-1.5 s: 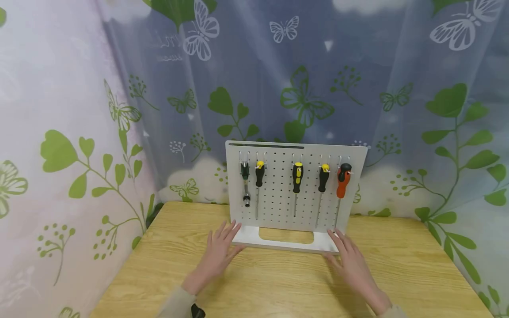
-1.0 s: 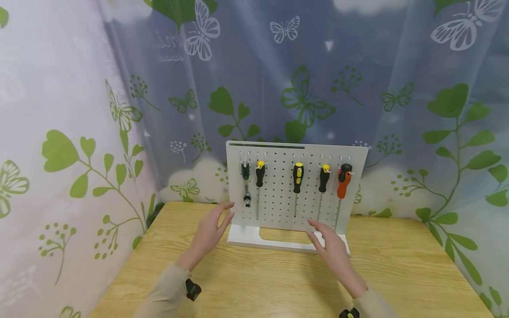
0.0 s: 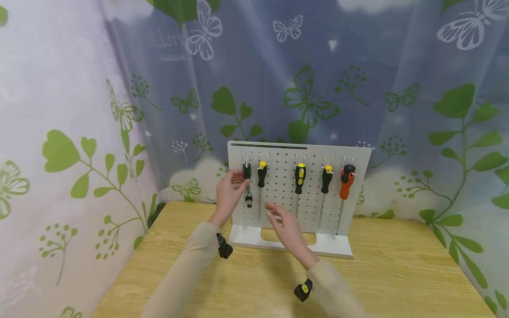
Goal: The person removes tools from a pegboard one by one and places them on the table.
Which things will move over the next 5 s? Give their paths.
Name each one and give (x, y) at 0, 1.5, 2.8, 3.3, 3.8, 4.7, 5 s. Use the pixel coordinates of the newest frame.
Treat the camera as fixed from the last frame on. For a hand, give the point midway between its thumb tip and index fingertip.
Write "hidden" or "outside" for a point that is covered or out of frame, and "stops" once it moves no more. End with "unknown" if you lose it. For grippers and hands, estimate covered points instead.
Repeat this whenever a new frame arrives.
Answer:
green-handled ratchet wrench: (248, 185) (247, 187) (248, 190) (248, 191) (248, 193) (244, 219) (242, 229)
left hand: (247, 176) (247, 178) (248, 175) (248, 175) (248, 177) (244, 201) (243, 211)
right hand: (266, 205) (254, 200) (253, 204) (252, 205) (251, 208) (247, 232) (244, 242)

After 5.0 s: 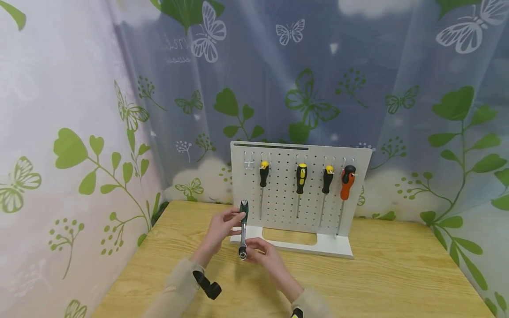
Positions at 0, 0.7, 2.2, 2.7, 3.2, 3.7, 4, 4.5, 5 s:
green-handled ratchet wrench: (243, 228) (238, 252) (233, 266) (234, 270) stops
left hand: (245, 210) (241, 232) (236, 245) (237, 250) (237, 252) (236, 251) (235, 251) (233, 239) (235, 212)
right hand: (245, 241) (239, 265) (234, 278) (236, 280) (236, 281) (238, 276) (240, 268) (248, 251) (260, 223)

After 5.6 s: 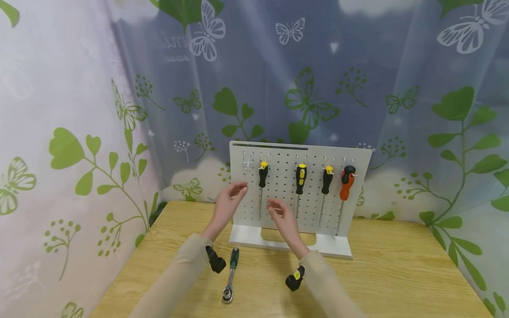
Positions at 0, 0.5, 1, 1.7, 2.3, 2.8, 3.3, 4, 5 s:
left hand: (248, 185) (258, 178) (262, 178) (262, 174) (262, 175) (262, 176) stops
right hand: (268, 202) (266, 197) (263, 199) (262, 208) (262, 211) (262, 213) (262, 214) (261, 215) (257, 219)

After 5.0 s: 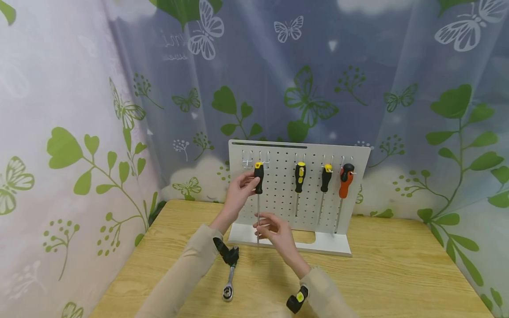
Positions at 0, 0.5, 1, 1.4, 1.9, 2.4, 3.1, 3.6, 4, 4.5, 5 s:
long black screwdriver with yellow cap: (258, 194) (258, 195) (258, 195) (258, 196) (257, 201) (255, 216) (253, 244) (253, 260) (253, 267) (253, 272) (254, 273)
left hand: (257, 175) (257, 175) (257, 175) (257, 176) (256, 180) (255, 196) (252, 222) (253, 239) (254, 247) (254, 251) (255, 253)
right hand: (257, 217) (255, 218) (254, 219) (254, 220) (253, 225) (253, 239) (254, 263) (252, 279) (251, 287) (251, 292) (251, 293)

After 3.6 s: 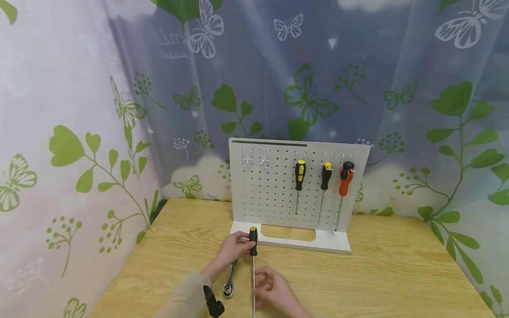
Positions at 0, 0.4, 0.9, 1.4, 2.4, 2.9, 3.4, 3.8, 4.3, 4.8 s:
long black screwdriver with yellow cap: (254, 257) (253, 264) (253, 269) stops
left hand: (253, 236) (254, 244) (255, 249) (255, 251) (253, 249) (253, 232) (266, 207) (279, 191) (288, 178) (294, 174)
right hand: (253, 276) (252, 284) (251, 289) (252, 290) (257, 280) (275, 252) (293, 220) (300, 200) (298, 196) (295, 201)

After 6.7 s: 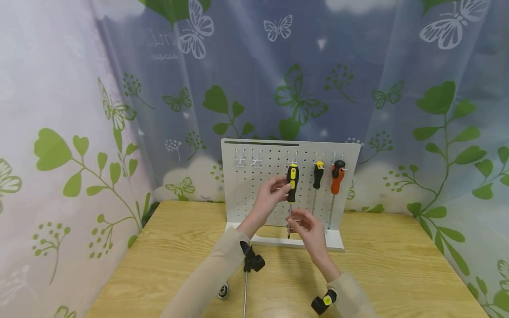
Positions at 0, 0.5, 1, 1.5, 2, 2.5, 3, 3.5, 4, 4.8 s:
black screwdriver with yellow-patterned handle: (291, 199) (286, 209) (280, 229) (276, 247) (273, 260) (271, 272) (271, 278) stops
left hand: (288, 180) (283, 188) (275, 204) (273, 221) (270, 233) (268, 244) (269, 249) (268, 249) (269, 248) (265, 239)
right hand: (287, 213) (283, 223) (278, 244) (275, 259) (272, 272) (271, 283) (270, 289) (269, 289) (270, 283) (282, 263)

